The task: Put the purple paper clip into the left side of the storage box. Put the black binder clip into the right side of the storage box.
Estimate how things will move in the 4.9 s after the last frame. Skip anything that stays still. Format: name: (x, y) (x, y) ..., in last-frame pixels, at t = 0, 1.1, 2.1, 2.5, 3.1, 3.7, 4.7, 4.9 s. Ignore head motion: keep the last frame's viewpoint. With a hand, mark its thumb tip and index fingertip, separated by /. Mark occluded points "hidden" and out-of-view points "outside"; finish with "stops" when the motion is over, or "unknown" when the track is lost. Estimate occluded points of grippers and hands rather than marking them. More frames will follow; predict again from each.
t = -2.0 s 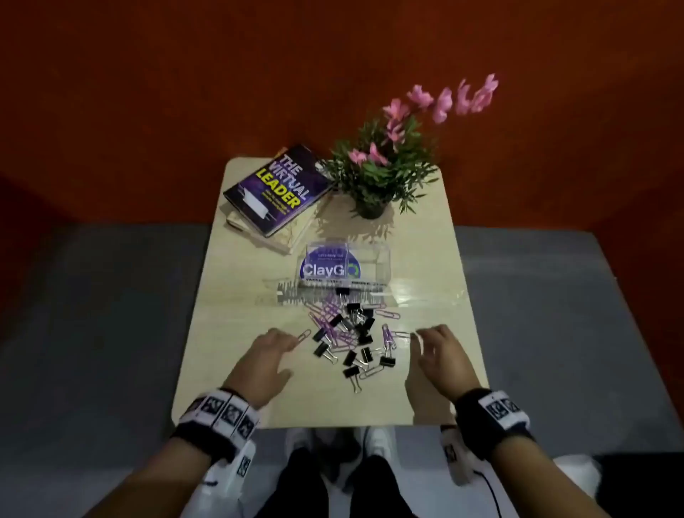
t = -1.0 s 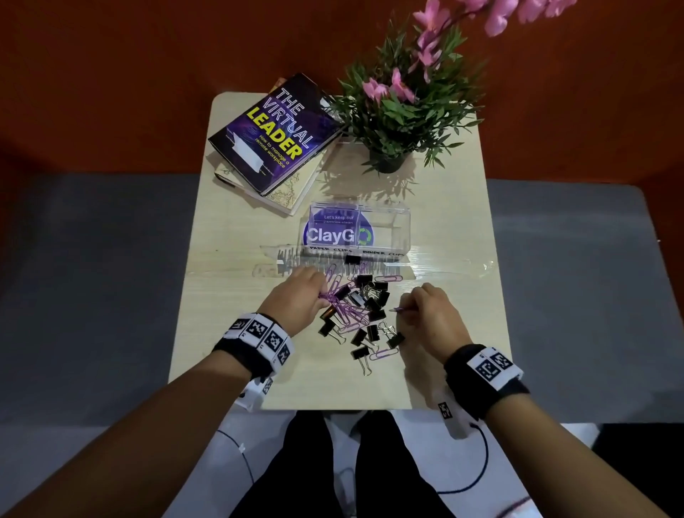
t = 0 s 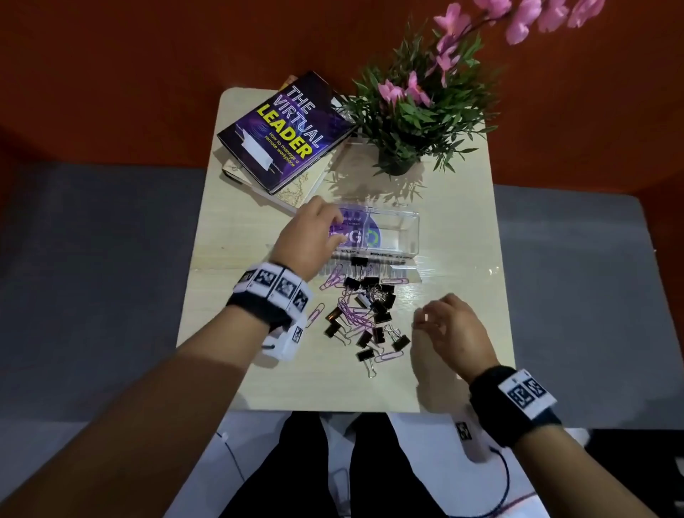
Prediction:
bunch of purple paper clips: (353, 315) (353, 315) (353, 315) (353, 315) (353, 315) (353, 321) (337, 314) (332, 310)
left hand: (344, 237)/(338, 224) (329, 288)/(324, 277) (330, 286)/(333, 279) (324, 289)/(330, 292) (324, 295)/(339, 297) (355, 316)/(352, 315) (332, 312)/(329, 307) (330, 308)/(326, 306)
right hand: (425, 328)/(420, 321) (404, 324)/(405, 318) (386, 279)/(364, 267) (400, 298)/(401, 290) (413, 351)/(403, 346) (393, 330)/(392, 317) (366, 312)/(368, 310) (361, 293)/(368, 296)

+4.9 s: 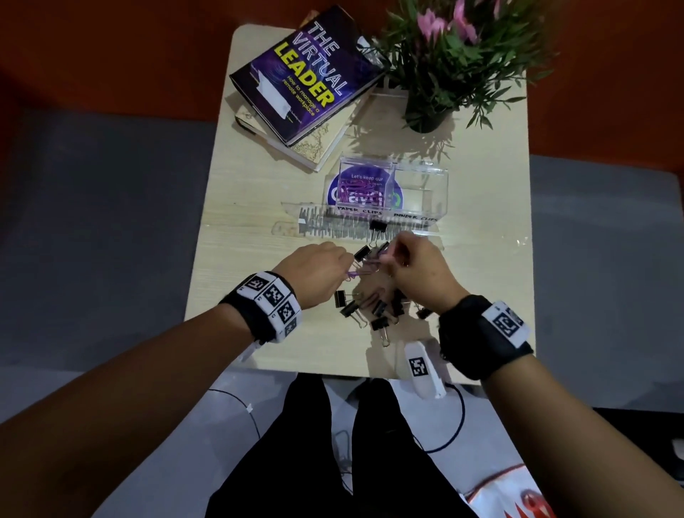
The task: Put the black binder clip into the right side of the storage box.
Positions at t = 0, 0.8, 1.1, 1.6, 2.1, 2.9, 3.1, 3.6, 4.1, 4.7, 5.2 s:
bunch of purple paper clips: (352, 271) (374, 188) (367, 189) stops
black binder clip: hidden hidden hidden (403, 246) (403, 248) (432, 257) (455, 232) (435, 211) (417, 192) stops
left hand: (347, 271)/(343, 269) (365, 197)/(364, 183) (374, 301)/(369, 289) (362, 207)/(358, 205) (370, 280)/(376, 253) (372, 252)/(391, 222) (369, 249)/(382, 234) (428, 174)/(434, 171) (370, 302)/(379, 273) (351, 309)/(350, 297) (350, 306)/(354, 302)
right hand: (382, 257)/(390, 260) (383, 261)/(377, 257) (383, 265)/(382, 260) (394, 188)/(394, 190) (395, 279)/(399, 238) (422, 263)/(421, 261) (436, 234)/(438, 233) (460, 210)/(443, 195) (433, 298)/(429, 294) (471, 302)/(458, 292) (420, 311)/(426, 303)

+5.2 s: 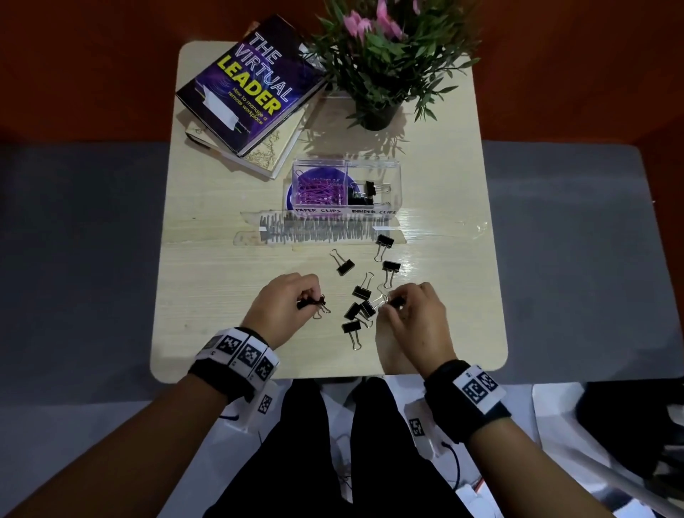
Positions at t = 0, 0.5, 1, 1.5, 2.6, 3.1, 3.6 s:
black binder clip: (352, 328) (352, 328) (352, 328) (352, 328) (352, 328) (333, 332) (335, 316)
black binder clip: (313, 303) (342, 184) hidden hidden hidden hidden hidden
black binder clip: (395, 303) (362, 190) hidden hidden hidden hidden hidden
black binder clip: (391, 267) (391, 267) (391, 267) (408, 269) hidden hidden hidden
black binder clip: (361, 293) (361, 293) (361, 293) (361, 293) (362, 305) (384, 299) (400, 280)
left hand: (317, 308)/(318, 304) (341, 191)/(339, 185) (363, 203)/(370, 191) (340, 283)/(344, 267) (363, 340)/(362, 314) (341, 352)/(345, 319) (334, 321)/(332, 317)
right hand: (386, 306)/(392, 297) (369, 188)/(366, 171) (383, 278)/(366, 260) (398, 271)/(402, 267) (367, 322)/(348, 301) (379, 304)/(380, 297) (389, 279)/(385, 281)

